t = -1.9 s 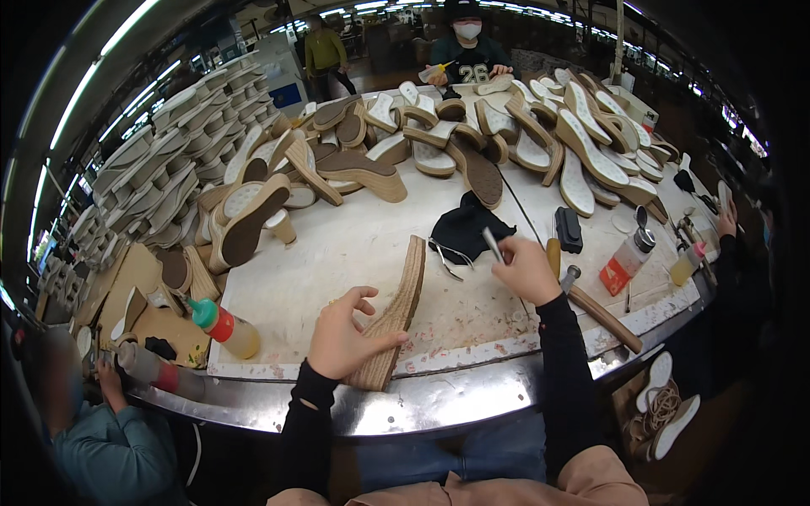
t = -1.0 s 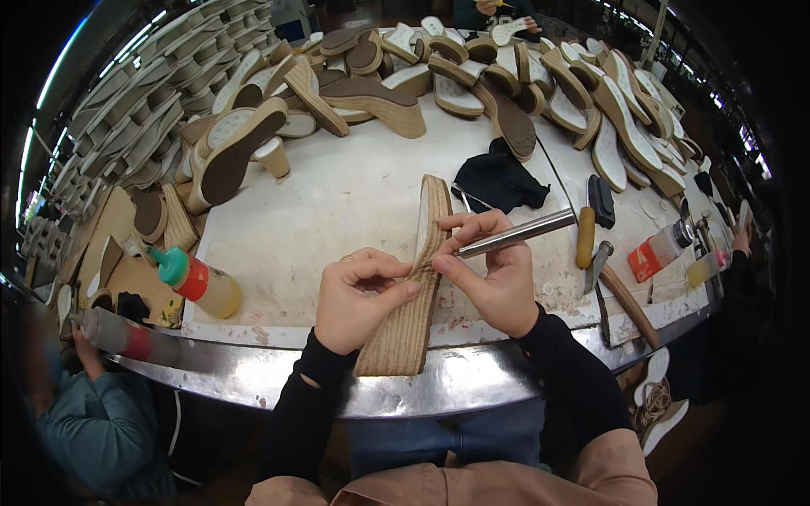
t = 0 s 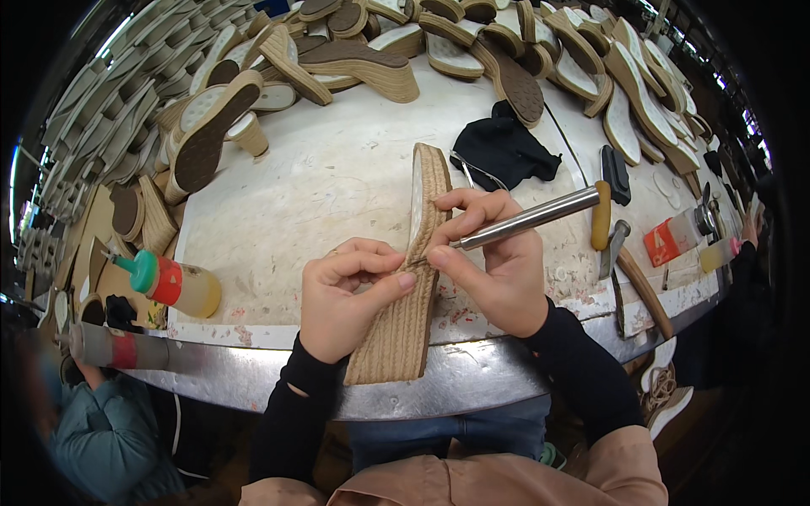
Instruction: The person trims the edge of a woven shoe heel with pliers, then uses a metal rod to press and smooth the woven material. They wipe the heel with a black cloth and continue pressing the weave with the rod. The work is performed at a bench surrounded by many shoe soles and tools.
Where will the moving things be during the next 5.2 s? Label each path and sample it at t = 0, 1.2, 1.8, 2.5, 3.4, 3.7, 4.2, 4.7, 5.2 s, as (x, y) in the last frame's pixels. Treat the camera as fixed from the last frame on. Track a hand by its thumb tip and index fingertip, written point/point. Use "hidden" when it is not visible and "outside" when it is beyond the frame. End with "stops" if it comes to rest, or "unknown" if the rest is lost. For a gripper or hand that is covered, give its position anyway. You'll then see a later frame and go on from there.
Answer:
metal rod tool: (525, 219) (522, 224) (524, 220) (513, 204) (509, 211) (484, 193) (506, 203) (499, 182) (502, 208)
left hand: (407, 280)/(404, 261) (398, 271)/(405, 241) (403, 272)/(403, 240) (396, 271)/(396, 238) (396, 274)/(393, 254) stops
right hand: (434, 256)/(461, 228) (437, 258)/(451, 240) (435, 257)/(460, 233) (432, 255)/(450, 222) (432, 260)/(445, 234) (422, 250)/(439, 224) (427, 255)/(448, 223) (422, 241)/(441, 209) (422, 250)/(440, 231)

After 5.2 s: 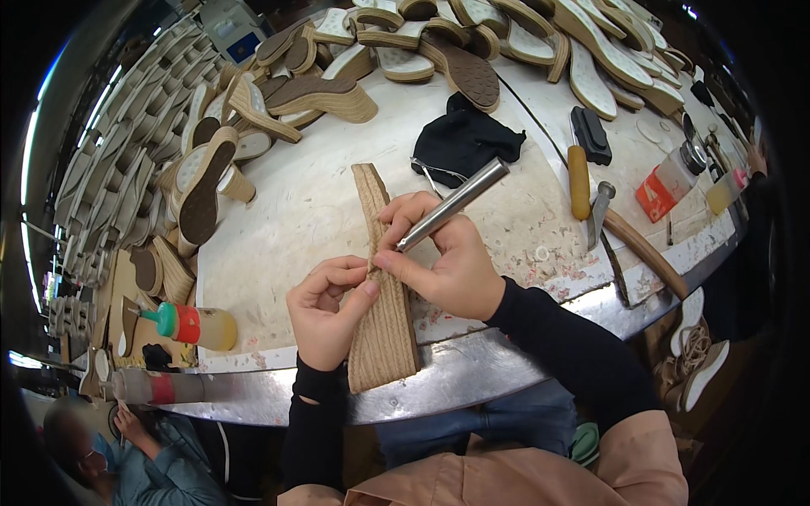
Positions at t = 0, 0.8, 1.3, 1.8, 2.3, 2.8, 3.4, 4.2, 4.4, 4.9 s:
metal rod tool: (452, 205) (463, 215) (476, 191) (477, 206) (470, 194) (462, 200) (464, 194) (469, 185) (469, 188) (489, 174)
left hand: (372, 286)/(367, 274) (370, 278)/(366, 264) (380, 273)/(363, 233) (398, 279)/(372, 230) (394, 283)/(374, 232) (399, 278)/(377, 231) (400, 287)/(375, 230) (403, 283)/(376, 233) stops
right hand: (384, 261)/(394, 241) (391, 263)/(402, 245) (412, 253)/(424, 238) (409, 262)/(421, 248) (409, 262)/(419, 244) (406, 263)/(415, 245) (407, 260)/(414, 241) (408, 251)/(422, 228) (407, 253)/(416, 225) (414, 245)/(424, 220)

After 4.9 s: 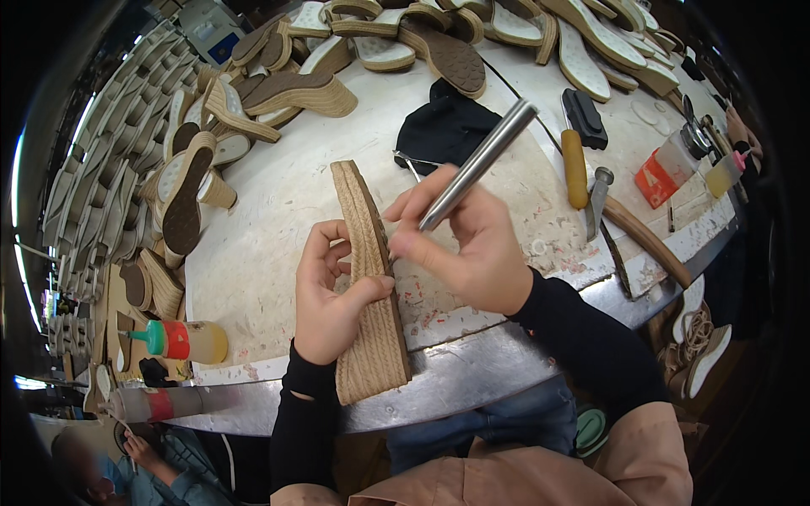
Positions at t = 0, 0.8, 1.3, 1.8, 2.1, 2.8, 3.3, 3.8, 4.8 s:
metal rod tool: (477, 166) (450, 178) (463, 185) (492, 274) (479, 204) (472, 202) (472, 199) (464, 190) (463, 155)
left hand: (389, 281)/(361, 234) (393, 281)/(361, 230) (386, 286)/(359, 232) (375, 278)/(356, 233) (376, 278)/(355, 235) (386, 284)/(355, 232) (384, 280)/(354, 232) (381, 283)/(353, 232) (309, 228)/(319, 231)
right hand: (399, 247)/(408, 220) (391, 248)/(404, 222) (398, 243)/(415, 219) (395, 274)/(415, 259) (403, 249)/(423, 229) (401, 248)/(417, 229) (399, 251)/(415, 231) (400, 244)/(417, 226) (424, 207)/(432, 186)

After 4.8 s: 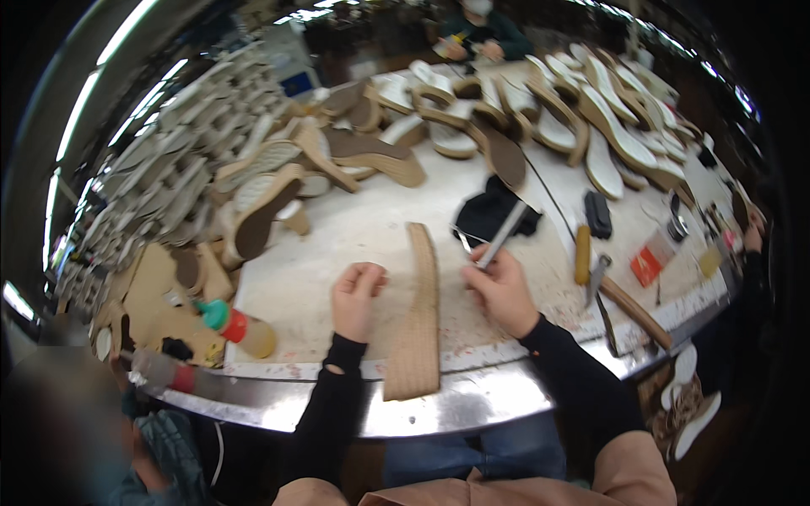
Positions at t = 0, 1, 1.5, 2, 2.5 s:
left hand: (375, 267)/(382, 272) (412, 279)/(410, 279) (399, 290)/(393, 284) (392, 287)/(387, 286) (398, 270)/(395, 269)
right hand: (467, 269)/(475, 255) (531, 273)/(533, 271) (519, 278)/(522, 276) (506, 298)/(508, 295) (512, 282)/(514, 279)

